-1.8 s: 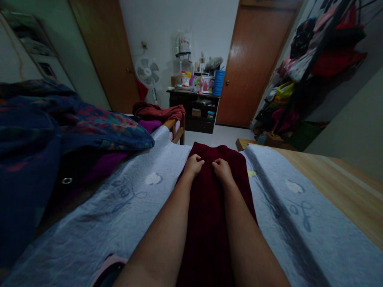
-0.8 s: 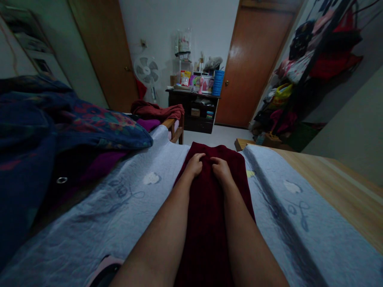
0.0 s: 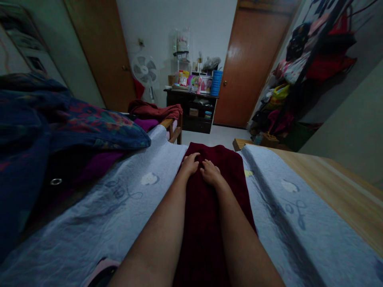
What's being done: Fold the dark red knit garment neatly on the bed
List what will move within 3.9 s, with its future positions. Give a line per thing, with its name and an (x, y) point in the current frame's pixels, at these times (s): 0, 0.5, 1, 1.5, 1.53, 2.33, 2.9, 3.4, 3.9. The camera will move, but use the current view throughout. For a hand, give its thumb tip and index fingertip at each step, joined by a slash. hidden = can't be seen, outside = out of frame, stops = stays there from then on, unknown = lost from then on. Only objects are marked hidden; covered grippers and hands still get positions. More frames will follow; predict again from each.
dark red knit garment: (205, 207) (203, 208) (203, 208) (204, 208) (204, 208) (203, 212) (212, 211) (212, 208) (212, 207)
left hand: (197, 163)/(201, 154) (189, 155)/(190, 152) (190, 163)/(185, 157) (195, 155)/(194, 149) (197, 155)/(198, 150) (204, 157)/(204, 156) (205, 162)/(204, 157) (208, 163)/(205, 158) (230, 182)/(230, 170)

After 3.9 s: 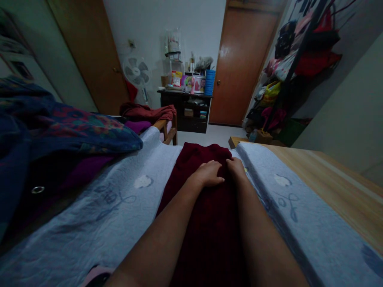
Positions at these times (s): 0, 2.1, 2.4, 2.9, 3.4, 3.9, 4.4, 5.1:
dark red knit garment: (208, 206) (201, 228) (199, 219) (198, 213) (200, 219) (201, 239) (202, 249) (201, 259)
left hand: (224, 180)/(224, 168) (239, 237)/(235, 211) (238, 236)/(234, 210) (238, 235)/(234, 210) (243, 275)/(233, 225) outside outside/(220, 286) outside
right hand: (227, 161)/(225, 161) (228, 174)/(226, 170) (223, 165)/(228, 152) (222, 163)/(225, 156) (221, 179)/(224, 166) (222, 218)/(217, 199) outside/(221, 264) outside

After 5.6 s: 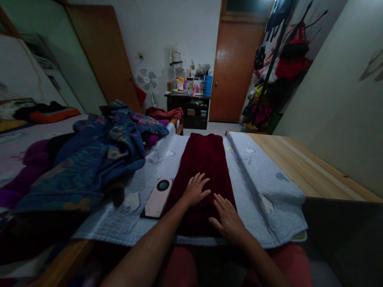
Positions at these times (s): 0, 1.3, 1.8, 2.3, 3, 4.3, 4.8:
dark red knit garment: (203, 172) (203, 170) (204, 174) (205, 173) (209, 171) (213, 174) (209, 174)
left hand: (210, 192)/(209, 180) (195, 208)/(195, 194) (190, 204)/(189, 194) (193, 208)/(194, 195) (209, 185)/(212, 180) unknown
right hand: (211, 219)/(211, 200) (205, 219)/(206, 206) (223, 202)/(217, 198) (236, 185)/(234, 179) (246, 140)/(243, 135) (237, 185)/(230, 181) (224, 188)/(216, 183)

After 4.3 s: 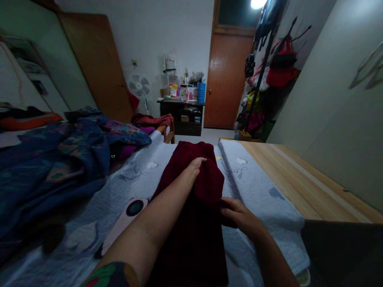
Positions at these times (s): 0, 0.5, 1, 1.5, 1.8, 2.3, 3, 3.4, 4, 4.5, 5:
dark red knit garment: (193, 195) (189, 194) (190, 194) (190, 187) (190, 185) (188, 183) (187, 180) (187, 179) (188, 178) (187, 179) (188, 182)
right hand: (220, 212)/(213, 204) (203, 217)/(194, 209) (210, 177)/(210, 172) (206, 161)/(208, 159) (204, 160)/(206, 156) (203, 155)/(204, 153) (206, 153)/(205, 150) (203, 152)/(204, 147) (204, 153)/(203, 147) (203, 150)/(203, 151) (203, 149)/(201, 149)

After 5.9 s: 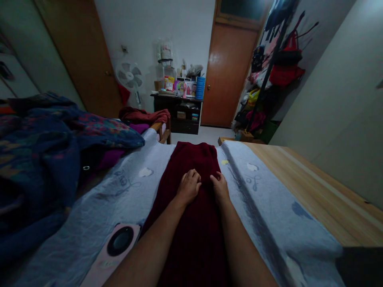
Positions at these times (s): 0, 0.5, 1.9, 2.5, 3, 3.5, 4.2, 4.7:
left hand: (199, 183)/(201, 181) (202, 180)/(202, 177) (211, 159)/(211, 162) (214, 167)/(213, 162) (214, 166)/(212, 158) (213, 162)/(209, 156) (212, 180)/(210, 171) (211, 183)/(209, 172)
right hand: (211, 175)/(214, 170) (211, 174)/(214, 171) (219, 176)/(218, 174) (220, 177)/(217, 177) (215, 178)/(216, 177) (217, 178)/(216, 177) (217, 178)/(216, 176) (214, 183)/(217, 179)

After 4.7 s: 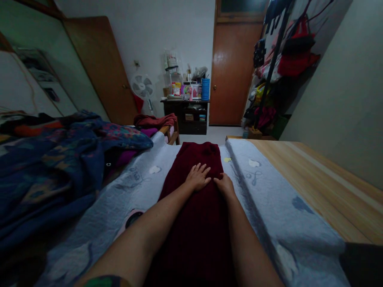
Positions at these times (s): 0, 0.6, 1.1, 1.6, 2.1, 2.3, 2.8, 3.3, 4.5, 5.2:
dark red knit garment: (194, 196) (195, 199) (194, 200) (196, 201) (196, 204) (196, 205) (194, 202) (192, 205) (192, 202) (192, 201)
left hand: (212, 179)/(211, 168) (213, 178)/(210, 168) (216, 180)/(215, 173) (219, 181)/(217, 171) (216, 180)/(216, 170) (215, 186)/(213, 175) (214, 238)/(209, 207) (212, 238)/(208, 207) (214, 252)/(213, 220) (211, 250)/(212, 220)
right hand: (215, 179)/(218, 175) (208, 201)/(212, 192) (209, 218)/(211, 205) (210, 248)/(216, 224) (213, 260)/(219, 234) (212, 259)/(219, 234) (214, 263)/(212, 244) (220, 278)/(214, 268) (219, 233)/(212, 224) (214, 228)/(213, 211)

